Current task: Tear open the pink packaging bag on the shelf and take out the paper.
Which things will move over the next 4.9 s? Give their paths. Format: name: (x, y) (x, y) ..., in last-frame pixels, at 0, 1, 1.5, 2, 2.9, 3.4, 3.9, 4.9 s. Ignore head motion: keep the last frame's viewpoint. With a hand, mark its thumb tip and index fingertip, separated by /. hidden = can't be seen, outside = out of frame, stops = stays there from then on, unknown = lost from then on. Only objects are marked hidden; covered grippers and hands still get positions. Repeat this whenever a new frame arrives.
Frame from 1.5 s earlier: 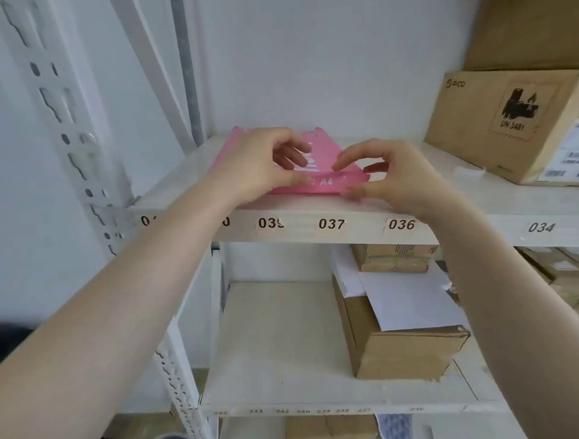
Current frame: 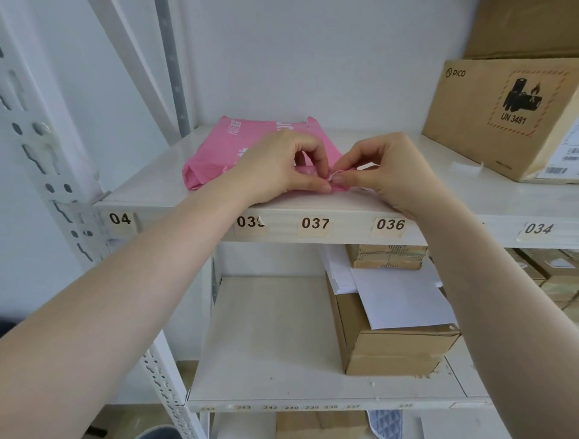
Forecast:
pink paper packaging bag: (253, 148) (257, 149) (281, 157) (282, 156) (275, 154) (267, 152) stops
left hand: (336, 187)/(325, 176) (325, 183)/(316, 163) (303, 179)/(302, 164) (263, 190)/(255, 169) (259, 190)/(253, 154) (232, 177)/(225, 152) (229, 159)/(244, 152) (249, 184)/(265, 166)
right hand: (332, 183)/(336, 174) (339, 166)/(341, 162) (313, 172)/(314, 162) (299, 174)/(304, 167) (264, 172)/(271, 166) (264, 159)/(273, 160) (262, 153)/(273, 149) (274, 193)/(268, 172)

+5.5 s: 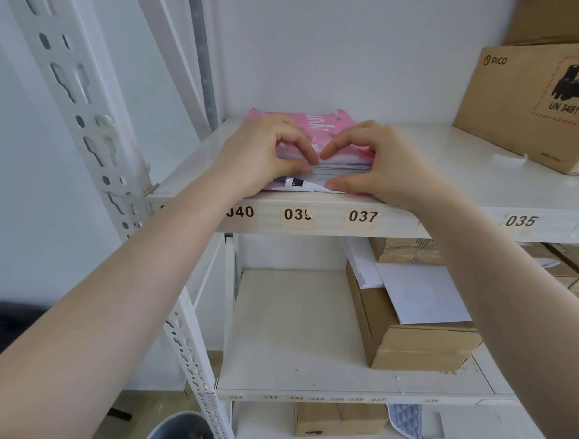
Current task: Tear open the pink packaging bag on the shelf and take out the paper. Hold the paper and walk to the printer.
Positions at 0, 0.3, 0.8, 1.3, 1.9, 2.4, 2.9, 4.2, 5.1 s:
stack of white paper: (324, 169) (323, 168) (321, 169) (326, 173) (318, 234) (326, 265) (331, 361) hidden hidden
left hand: (316, 169)/(322, 156) (319, 166)/(312, 158) (316, 163)/(312, 160) (317, 166)/(306, 169) (300, 273)/(291, 277) (256, 262)/(207, 237) (265, 365)/(273, 356) outside unknown
right hand: (326, 183)/(318, 153) (322, 171)/(322, 151) (323, 176)/(321, 152) (336, 156)/(341, 138) (403, 222)/(393, 229) (374, 257)/(362, 264) (379, 391)/(363, 392) unknown

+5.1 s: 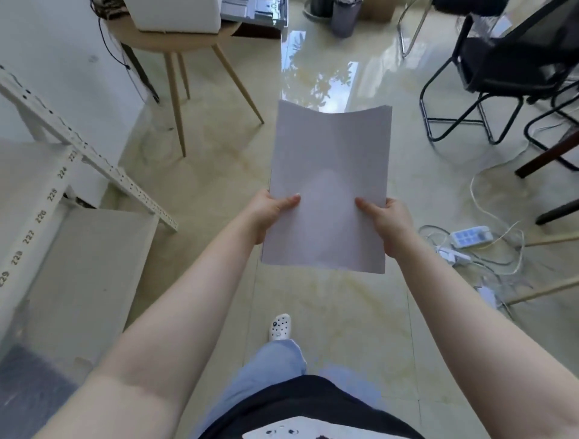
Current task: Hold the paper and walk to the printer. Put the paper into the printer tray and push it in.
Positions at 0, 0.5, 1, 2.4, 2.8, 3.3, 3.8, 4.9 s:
stack of white paper: (329, 188) (367, 77) (390, 1) outside outside outside outside outside
left hand: (300, 198)/(300, 195) (346, 81)/(340, 87) (373, 4)/(366, 13) outside outside outside outside (257, 3)/(256, 11)
right hand: (356, 199)/(356, 200) (388, 86)/(389, 84) (408, 7)/(407, 8) outside outside outside outside outside

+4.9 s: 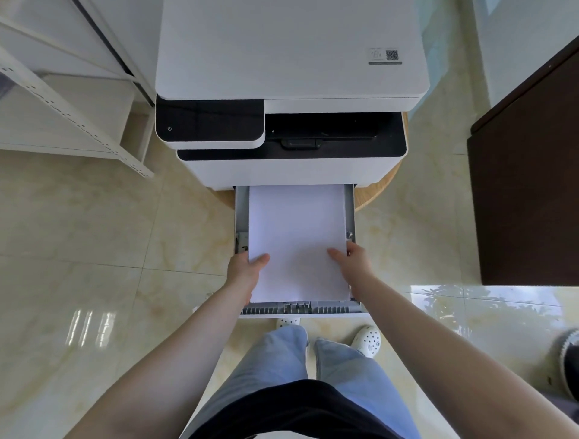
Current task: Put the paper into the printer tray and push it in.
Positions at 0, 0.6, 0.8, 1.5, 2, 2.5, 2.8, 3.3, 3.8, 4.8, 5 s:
left hand: (267, 255)/(265, 253) (259, 271)/(252, 265) (260, 273)/(254, 268) (287, 295)/(227, 252) (286, 296)/(227, 251) (267, 224)/(234, 241) (266, 221)/(237, 242) (275, 242)/(236, 240) (272, 285)/(235, 262) (239, 263)/(237, 265) (240, 262)/(239, 264)
right hand: (329, 250)/(329, 248) (325, 270)/(330, 266) (326, 269)/(330, 268) (307, 296)/(361, 250) (309, 297)/(364, 248) (325, 222)/(351, 233) (327, 216)/(350, 229) (325, 239)/(352, 234) (323, 285)/(349, 270) (348, 266)/(346, 267) (347, 265)/(345, 267)

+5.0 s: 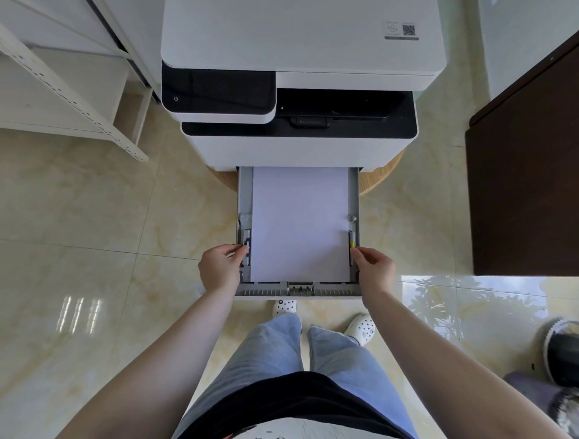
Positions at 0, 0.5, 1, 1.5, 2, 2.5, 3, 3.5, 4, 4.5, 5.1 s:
grey printer paper tray: (299, 234) (299, 234) (299, 234) (299, 234) (299, 234) (299, 234) (299, 234) (297, 231) (298, 229) (299, 226) (299, 204)
left hand: (244, 244)/(242, 246) (246, 245)/(242, 246) (248, 244)/(244, 247) (258, 258)/(242, 249) (247, 251)/(243, 247) (247, 248)/(236, 250) (281, 304)/(285, 310) (278, 291)/(269, 288) (276, 288)/(274, 287) (284, 283)/(281, 278) (280, 230)/(282, 235)
right hand: (352, 249)/(350, 250) (352, 250)/(352, 252) (350, 249)/(350, 252) (349, 253)/(351, 251) (353, 253)/(350, 251) (349, 254)/(352, 253) (325, 298)/(320, 305) (321, 293)/(321, 293) (323, 289)/(322, 288) (324, 281)/(329, 279) (325, 233)/(320, 235)

